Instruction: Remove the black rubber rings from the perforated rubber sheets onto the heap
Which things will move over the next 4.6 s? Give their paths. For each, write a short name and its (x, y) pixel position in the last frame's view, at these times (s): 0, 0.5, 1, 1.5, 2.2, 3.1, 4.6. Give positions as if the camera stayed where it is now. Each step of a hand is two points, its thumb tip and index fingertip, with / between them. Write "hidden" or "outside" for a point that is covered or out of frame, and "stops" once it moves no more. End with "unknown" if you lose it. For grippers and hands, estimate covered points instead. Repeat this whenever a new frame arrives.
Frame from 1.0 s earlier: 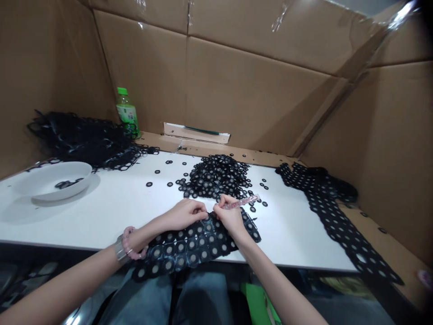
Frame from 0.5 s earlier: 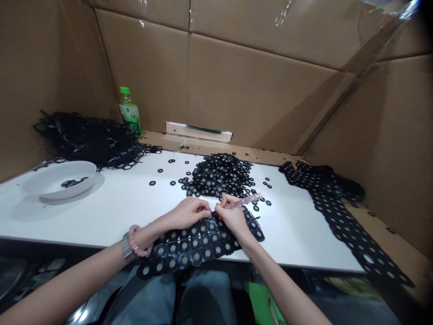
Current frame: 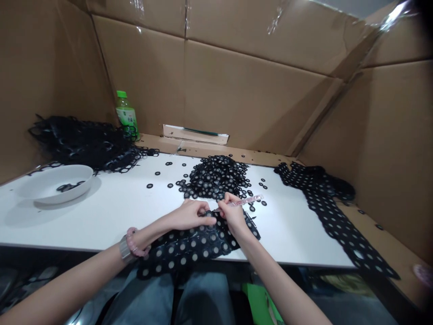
black perforated rubber sheet: (196, 245) (194, 244) (196, 241) (191, 246) (187, 234) (188, 235) (189, 218)
pink pen-shaped craft knife: (242, 202) (245, 209) (239, 213) (252, 212) (251, 207) (239, 205) (243, 207)
left hand: (213, 220)/(206, 217) (210, 222)/(208, 214) (211, 221)/(208, 208) (210, 220)/(202, 214) (209, 224)/(213, 204) (207, 221)/(209, 204) (202, 228)/(204, 235)
right hand: (218, 203)/(227, 206) (220, 213)/(228, 218) (217, 215)/(225, 222) (226, 203)/(234, 214) (231, 194)/(234, 207) (215, 211)/(224, 214) (219, 216)/(228, 218)

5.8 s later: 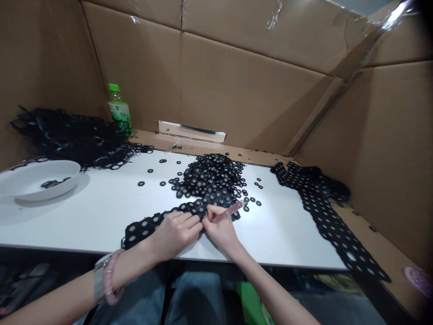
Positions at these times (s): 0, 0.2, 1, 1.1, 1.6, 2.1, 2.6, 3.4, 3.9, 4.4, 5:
black perforated rubber sheet: (177, 218) (179, 221) (178, 239) (178, 239) (185, 246) (184, 248) (182, 250) (181, 250) (180, 251) (178, 246) (176, 248)
pink pen-shaped craft knife: (227, 212) (235, 209) (248, 203) (250, 202) (238, 206) (234, 205) (237, 207) (241, 212) (241, 213) (240, 212) (235, 219)
left hand: (199, 226)/(194, 233) (202, 238)/(197, 238) (199, 216)/(202, 212) (203, 215)/(204, 211) (203, 223)/(198, 225) (204, 221)/(196, 226) (207, 225)/(194, 228) (206, 228)/(201, 229) (208, 227)/(206, 229) (206, 231)/(208, 221) (206, 227)/(205, 215)
right hand: (208, 219)/(214, 224) (211, 215)/(221, 218) (216, 200)/(231, 208) (220, 195)/(237, 205) (216, 198)/(224, 208) (212, 211)/(219, 215) (215, 207)/(223, 212) (214, 217)/(222, 221) (213, 216)/(221, 223) (214, 210)/(224, 220) (213, 218)/(221, 227)

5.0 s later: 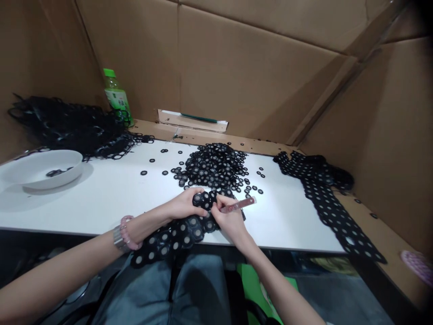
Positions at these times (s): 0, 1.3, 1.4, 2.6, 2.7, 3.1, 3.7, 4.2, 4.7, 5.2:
black perforated rubber sheet: (181, 232) (186, 210) (186, 211) (188, 229) (185, 232) (185, 230) stops
pink pen-shaped craft knife: (237, 206) (245, 202) (245, 202) (243, 183) (236, 187) (237, 187) (233, 189) (245, 191) (243, 191) (236, 195)
left hand: (208, 214)/(207, 202) (206, 222)/(204, 228) (208, 223)/(206, 228) (208, 198)/(200, 199) (207, 199)/(201, 200) (208, 198)/(200, 206) (207, 198)/(201, 205) (209, 194)/(203, 203) (213, 204)/(199, 206) (213, 201)/(201, 205)
right hand: (215, 205)/(224, 213) (221, 209)/(230, 214) (221, 209)/(230, 215) (220, 184)/(229, 193) (215, 183)/(224, 192) (216, 191)/(222, 195) (215, 193)/(222, 197) (223, 188)/(232, 194) (219, 196)/(227, 201) (216, 198)/(224, 204)

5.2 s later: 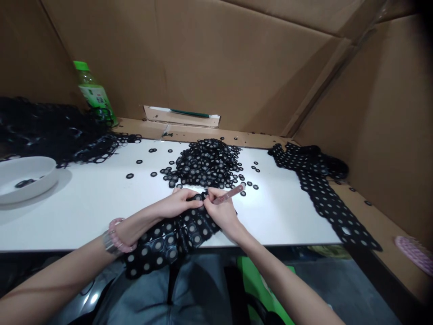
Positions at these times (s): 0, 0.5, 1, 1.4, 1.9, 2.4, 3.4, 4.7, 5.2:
black perforated rubber sheet: (177, 234) (176, 238) (176, 240) (175, 238) (173, 220) (171, 216) (173, 214) (185, 240) (190, 237)
pink pen-shaped craft knife: (229, 194) (241, 200) (235, 204) (243, 200) (246, 203) (242, 198) (233, 198) (230, 187) (225, 186)
left hand: (204, 202)/(192, 207) (205, 216)/(199, 210) (205, 214)/(205, 208) (206, 207)/(202, 193) (205, 227)/(204, 227) (194, 221)/(200, 221) (201, 217)/(197, 225) (199, 208)/(194, 205) (194, 206)/(184, 219)
right hand: (208, 198)/(217, 205) (213, 204)/(223, 211) (211, 206)/(221, 215) (215, 200)/(225, 209) (224, 190)/(229, 203) (217, 191)/(222, 206) (208, 199)/(216, 213) (207, 179)/(215, 192) (203, 196)/(211, 199)

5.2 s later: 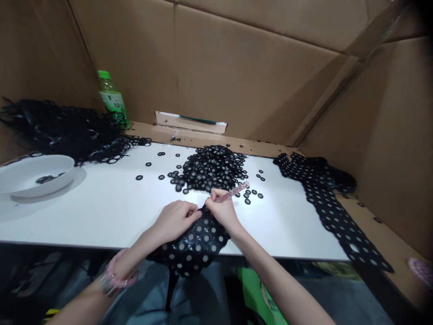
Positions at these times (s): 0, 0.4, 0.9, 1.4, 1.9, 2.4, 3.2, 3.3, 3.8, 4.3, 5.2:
pink pen-shaped craft knife: (231, 193) (224, 197) (245, 198) (237, 195) (228, 198) (242, 200) (244, 199) (244, 199) (241, 198) (240, 198) (234, 201)
left hand: (200, 211)/(190, 224) (200, 210)/(192, 223) (209, 205)/(202, 213) (205, 206)/(200, 214) (205, 204)/(202, 212) (205, 202)/(202, 209) (208, 214)/(202, 207) (207, 213)/(206, 201) (207, 209)/(210, 196) (206, 208)/(203, 196) (208, 206)/(199, 196)
right hand: (209, 202)/(217, 205) (206, 205)/(213, 209) (226, 185)/(227, 198) (215, 199)/(222, 205) (211, 201)/(218, 208) (219, 189)/(223, 202) (221, 201)/(228, 207) (221, 201)/(227, 207) (219, 202)/(225, 208) (217, 200)/(224, 207) (214, 204)/(220, 209)

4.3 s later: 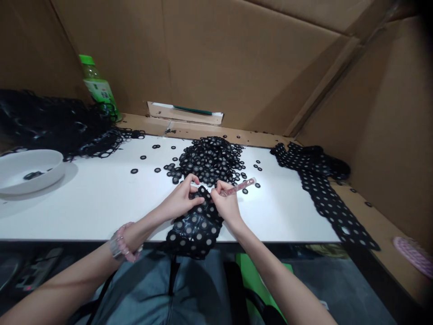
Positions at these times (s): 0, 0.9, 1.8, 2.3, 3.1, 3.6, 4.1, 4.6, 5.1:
pink pen-shaped craft knife: (237, 188) (231, 191) (231, 192) (224, 196) (245, 193) (237, 193) (228, 194) (230, 187) (225, 186)
left hand: (204, 198)/(200, 187) (206, 197)/(196, 187) (195, 210)/(194, 197) (197, 210)/(188, 197) (208, 208)/(203, 185) (196, 206)/(199, 205) (194, 202)/(194, 202) (192, 204)/(185, 208) (190, 203)/(189, 205)
right hand: (214, 191)/(222, 197) (212, 194)/(218, 199) (206, 198)/(215, 203) (204, 202)/(212, 208) (224, 181)/(231, 194) (206, 186)/(216, 197) (206, 197)/(213, 204) (203, 189)/(210, 197) (200, 191)/(209, 198)

